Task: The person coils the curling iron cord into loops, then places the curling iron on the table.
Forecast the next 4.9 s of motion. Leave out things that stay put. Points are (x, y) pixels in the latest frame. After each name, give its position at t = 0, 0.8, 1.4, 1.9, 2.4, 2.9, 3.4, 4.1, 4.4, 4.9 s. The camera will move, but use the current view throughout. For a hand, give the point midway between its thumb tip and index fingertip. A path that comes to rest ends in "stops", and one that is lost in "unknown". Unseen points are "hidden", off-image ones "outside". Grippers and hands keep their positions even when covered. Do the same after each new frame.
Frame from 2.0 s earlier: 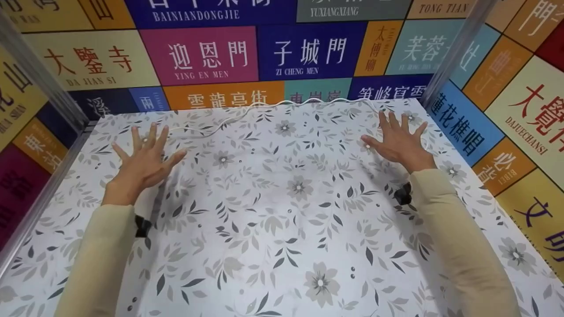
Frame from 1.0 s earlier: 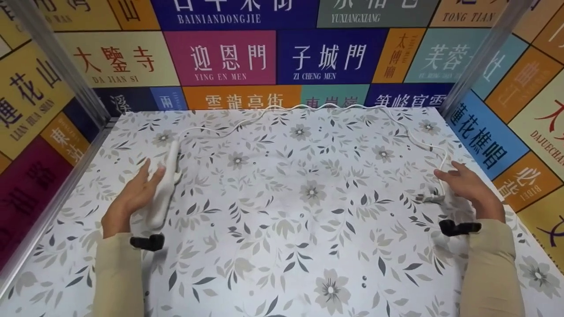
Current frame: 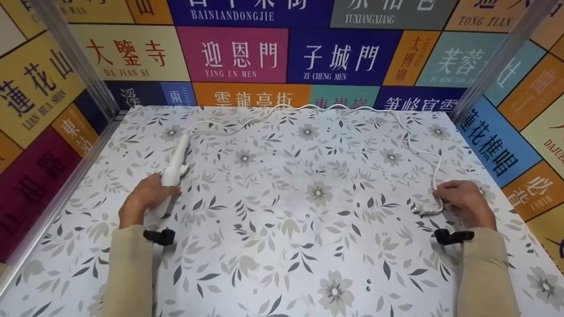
white curling iron with cord: (175, 173) (205, 159) (211, 155) (226, 145) (234, 141) (246, 143) (252, 145) (257, 160) (264, 175) (268, 188)
left hand: (179, 182) (203, 166) (212, 162) (228, 150) (232, 149) (243, 148) (250, 148) (257, 161) (262, 173) (266, 186)
right hand: (439, 187) (445, 167) (461, 163) (453, 173) (452, 166) (379, 138) (329, 137) (316, 162) (320, 161) (321, 163)

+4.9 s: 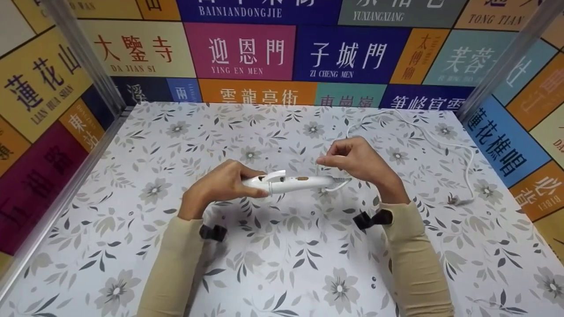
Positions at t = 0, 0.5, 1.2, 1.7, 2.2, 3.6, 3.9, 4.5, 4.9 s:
white curling iron with cord: (276, 184) (268, 161) (269, 160) (276, 175) (277, 174) (270, 167) (275, 180) (272, 167) (261, 157)
left hand: (273, 182) (266, 161) (266, 160) (274, 175) (274, 174) (267, 168) (272, 178) (268, 167) (259, 159)
right hand: (328, 160) (320, 162) (323, 167) (331, 150) (327, 152) (333, 151) (331, 148) (317, 156) (312, 161)

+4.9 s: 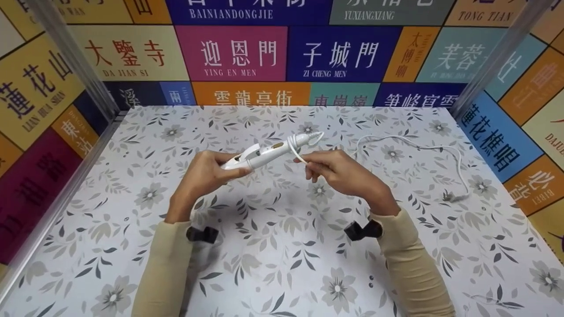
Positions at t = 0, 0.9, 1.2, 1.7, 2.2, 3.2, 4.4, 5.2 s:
white curling iron with cord: (256, 159) (258, 166) (267, 180) (268, 181) (262, 168) (257, 162) (272, 176) (262, 155)
left hand: (253, 161) (255, 167) (264, 180) (264, 182) (259, 169) (253, 162) (269, 177) (260, 162)
right hand: (306, 161) (321, 158) (319, 151) (318, 145) (309, 153) (312, 160) (314, 156) (304, 161)

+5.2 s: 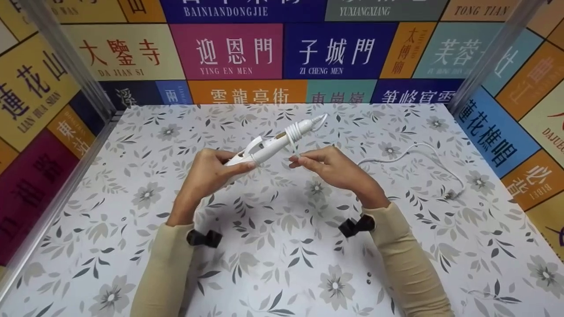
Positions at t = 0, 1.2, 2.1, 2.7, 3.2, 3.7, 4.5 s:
white curling iron with cord: (258, 153) (264, 183) (274, 181) (258, 154) (251, 149) (251, 147) (261, 161)
left hand: (256, 160) (261, 184) (271, 188) (255, 161) (249, 153) (247, 154) (256, 166)
right hand: (300, 158) (328, 148) (322, 143) (314, 150) (312, 156) (308, 163) (311, 160)

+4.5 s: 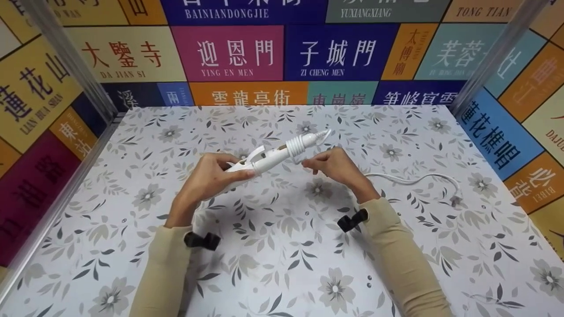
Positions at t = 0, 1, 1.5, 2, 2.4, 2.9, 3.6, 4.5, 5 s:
white curling iron with cord: (262, 163) (272, 188) (269, 175) (258, 155) (258, 151) (253, 147) (270, 174) (272, 174) (262, 158)
left hand: (257, 168) (264, 190) (261, 178) (252, 159) (252, 156) (250, 154) (263, 179) (265, 179) (256, 163)
right hand: (311, 163) (314, 158) (308, 156) (305, 160) (302, 169) (313, 163) (315, 142) (299, 143) (305, 150)

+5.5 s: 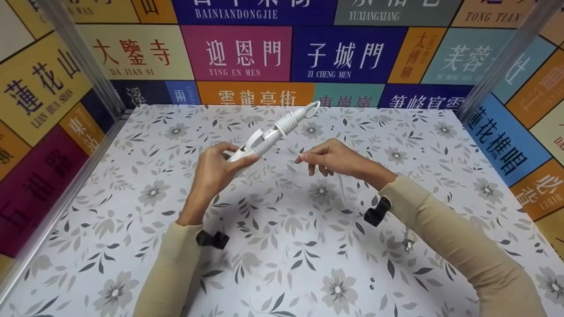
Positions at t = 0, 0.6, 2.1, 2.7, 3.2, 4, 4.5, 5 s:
white curling iron with cord: (260, 145) (264, 150) (277, 181) (266, 158) (253, 144) (253, 141) (263, 155) (275, 179)
left hand: (255, 152) (259, 155) (269, 185) (258, 165) (247, 150) (249, 148) (257, 161) (268, 182)

